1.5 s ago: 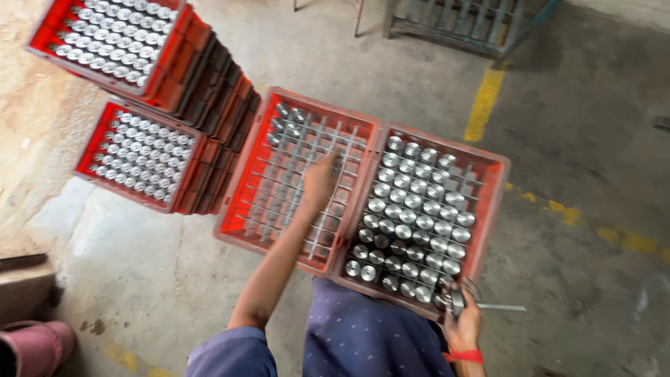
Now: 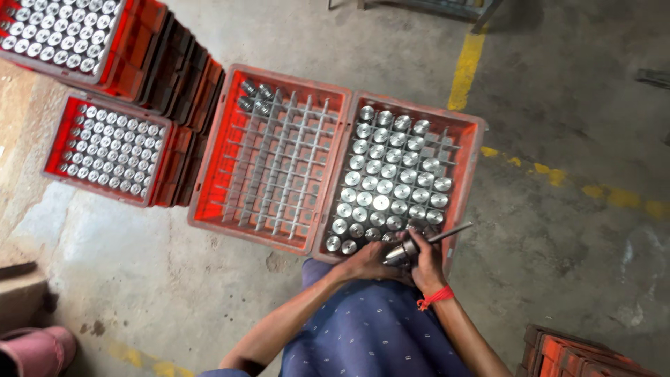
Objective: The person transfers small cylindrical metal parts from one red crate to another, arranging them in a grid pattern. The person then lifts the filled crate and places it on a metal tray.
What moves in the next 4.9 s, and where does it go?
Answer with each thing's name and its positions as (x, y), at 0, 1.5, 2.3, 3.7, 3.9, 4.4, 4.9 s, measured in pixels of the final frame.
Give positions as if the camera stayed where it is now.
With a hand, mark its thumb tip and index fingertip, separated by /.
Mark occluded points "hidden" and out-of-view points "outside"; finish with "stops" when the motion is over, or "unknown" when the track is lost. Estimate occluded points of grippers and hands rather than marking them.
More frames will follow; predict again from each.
metal chuck tool with rod handle: (421, 244) (449, 279) (425, 244) (448, 274) (447, 275) (418, 239) (442, 246)
small metal cylinder: (262, 108) (261, 123) (401, 253) hidden hidden hidden hidden
small metal cylinder: (245, 104) (245, 104) (245, 104) (251, 107) (230, 115) (383, 249) (396, 245)
left hand: (401, 274)/(401, 251) (273, 130)/(255, 114) (405, 271)/(402, 251) (262, 111)/(248, 91) (248, 130)/(228, 117) (390, 261)/(387, 244) (395, 260)/(399, 229)
right hand: (414, 230)/(412, 226) (442, 262)/(441, 253) (412, 232)/(410, 227) (442, 259)/(442, 252) (439, 260)/(438, 252) (410, 224)/(410, 221) (439, 229)/(440, 226)

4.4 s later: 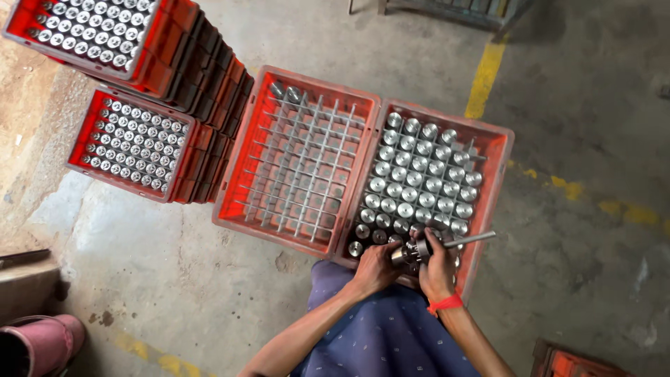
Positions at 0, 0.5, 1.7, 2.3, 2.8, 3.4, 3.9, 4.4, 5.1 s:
metal chuck tool with rod handle: (435, 247) (459, 256) (459, 280) (437, 261) (432, 255) (486, 265) (474, 286) (456, 288) (435, 244)
small metal cylinder: (294, 94) (294, 94) (294, 94) (342, 188) (403, 265) (468, 159) hidden hidden hidden
small metal cylinder: (277, 90) (277, 90) (277, 90) (277, 90) (277, 90) (277, 90) (277, 90) (280, 90) (399, 256)
left hand: (405, 268)/(403, 251) (410, 267)/(415, 236) (304, 108)/(292, 94) (360, 199)/(357, 199) (409, 283)/(404, 264) (472, 168)/(476, 138) (309, 120)/(285, 91) (292, 91)/(283, 74) (406, 271)/(402, 246)
right hand: (427, 232)/(427, 229) (456, 238)/(457, 235) (454, 263)/(454, 256) (429, 248)/(428, 240) (414, 242)/(412, 235) (486, 246)/(488, 238) (472, 259)/(470, 250) (454, 264)/(454, 255) (424, 230)/(424, 223)

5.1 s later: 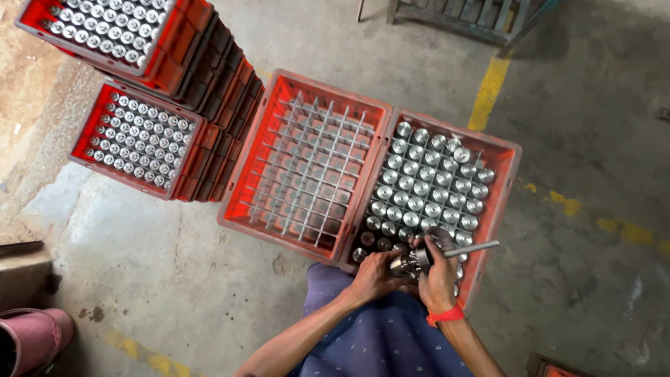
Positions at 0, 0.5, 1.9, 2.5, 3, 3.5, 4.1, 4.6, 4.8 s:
metal chuck tool with rod handle: (438, 254) (476, 265) (435, 334) (393, 272) (471, 327) (484, 305) (446, 321) outside outside
red crate of metal cylinders: (431, 204) (431, 204) (431, 204) (444, 209) (453, 278) (445, 287) (432, 295) outside outside
small metal cylinder: (402, 265) (422, 256) hidden hidden hidden hidden hidden hidden hidden
left hand: (407, 280)/(404, 255) (421, 272)/(424, 244) (407, 271)/(403, 246) (365, 260)/(377, 251) (405, 324)/(409, 294) (342, 227)/(338, 243) (322, 241)/(321, 248) (397, 333)/(390, 332) (463, 366)/(450, 359)
right hand: (427, 239)/(427, 233) (472, 248)/(472, 242) (444, 308)/(417, 319) (392, 250)/(392, 252) (449, 319)/(454, 317) (465, 309)/(475, 306) (438, 332)/(442, 310) outside outside

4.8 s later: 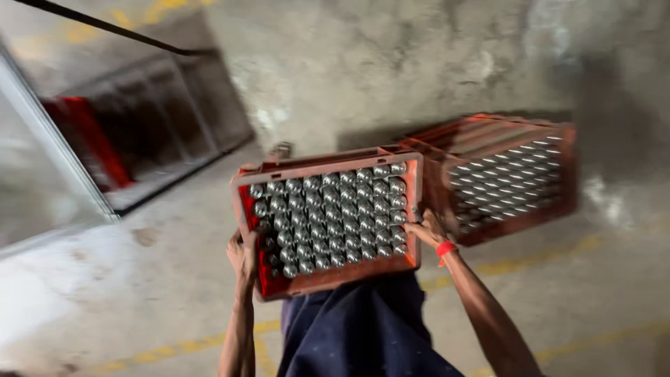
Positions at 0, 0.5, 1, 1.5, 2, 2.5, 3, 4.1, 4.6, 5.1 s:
metal chuck tool with rod handle: (421, 218) (532, 206) (578, 184) (512, 187) (347, 252) (247, 270) (131, 255) (1, 170) (121, 133) (141, 147)
red crate of metal cylinders: (329, 223) (465, 214) (517, 200) (536, 197) (536, 197) hidden hidden hidden hidden hidden
red crate with bare divider grid: outside outside outside outside outside outside outside outside (13, 118) (21, 122)
left hand: (257, 224)/(255, 223) (397, 223)/(382, 218) (456, 218)/(436, 210) (420, 204)/(397, 198) (237, 302)/(251, 254) (158, 346)/(147, 296) (55, 317)/(42, 273) outside outside outside/(31, 211)
right hand: (401, 231)/(415, 221) (510, 216)/(530, 207) (563, 189)/(586, 186) (495, 173)/(495, 186) (330, 255)/(332, 256) (246, 275)/(241, 268) (117, 269)/(133, 264) outside/(2, 153) (95, 140)/(115, 123) (98, 141)/(130, 134)

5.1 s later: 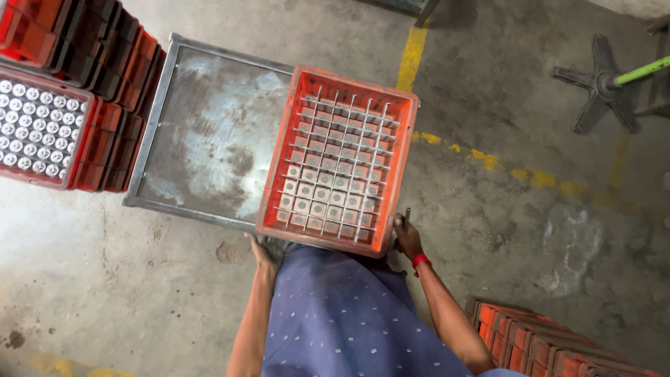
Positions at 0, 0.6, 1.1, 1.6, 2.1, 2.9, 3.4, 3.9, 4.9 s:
metal chuck tool with rod handle: (405, 222) (396, 226) (402, 195) (402, 187) (436, 203) (215, 256) (194, 214) (128, 170) (100, 219)
red crate with bare divider grid: (338, 160) (338, 160) (337, 167) (340, 166) (368, 194) stops
red crate of metal cylinders: (31, 126) (31, 126) (31, 126) (31, 126) (31, 126) (31, 126) (31, 126) (31, 126) (41, 166)
left hand: (241, 219)/(273, 207) (255, 213)/(278, 205) (246, 222)/(251, 225) (275, 217)/(271, 211) (228, 271)/(220, 277) (155, 324)/(164, 328) (103, 256)/(111, 259) (53, 329)/(68, 338) (22, 128)/(17, 117)
right hand: (392, 206)/(390, 207) (381, 214)/(380, 226) (389, 184)/(397, 171) (386, 180)/(392, 175) (444, 184)/(428, 181) (197, 254)/(205, 268) (175, 203)/(183, 227) (98, 148)/(117, 165) (76, 201)/(99, 216)

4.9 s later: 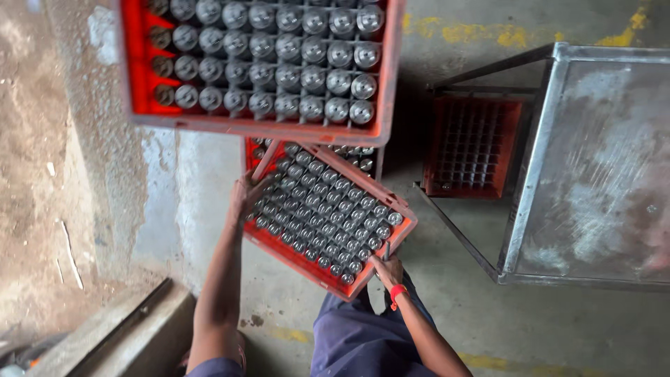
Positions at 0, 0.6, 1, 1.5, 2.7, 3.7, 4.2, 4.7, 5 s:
metal chuck tool with rod handle: (386, 254) (464, 308) (573, 292) (558, 296) outside outside outside outside outside
red crate of metal cylinders: (322, 215) (365, 281) (480, 258) (557, 204) (593, 164) (532, 138) (530, 140) (542, 139) (538, 138)
left hand: (279, 173)/(259, 157) (282, 245)/(282, 246) (404, 207)/(383, 203) (600, 94)/(551, 77) (516, 273)/(490, 272) (495, 228)/(470, 227) (488, 229)/(477, 218) (500, 232)/(488, 220) (498, 231)/(479, 221)
right hand: (359, 241)/(372, 246) (440, 311)/(452, 305) (542, 291)/(545, 282) (536, 275)/(535, 274) outside outside outside outside outside

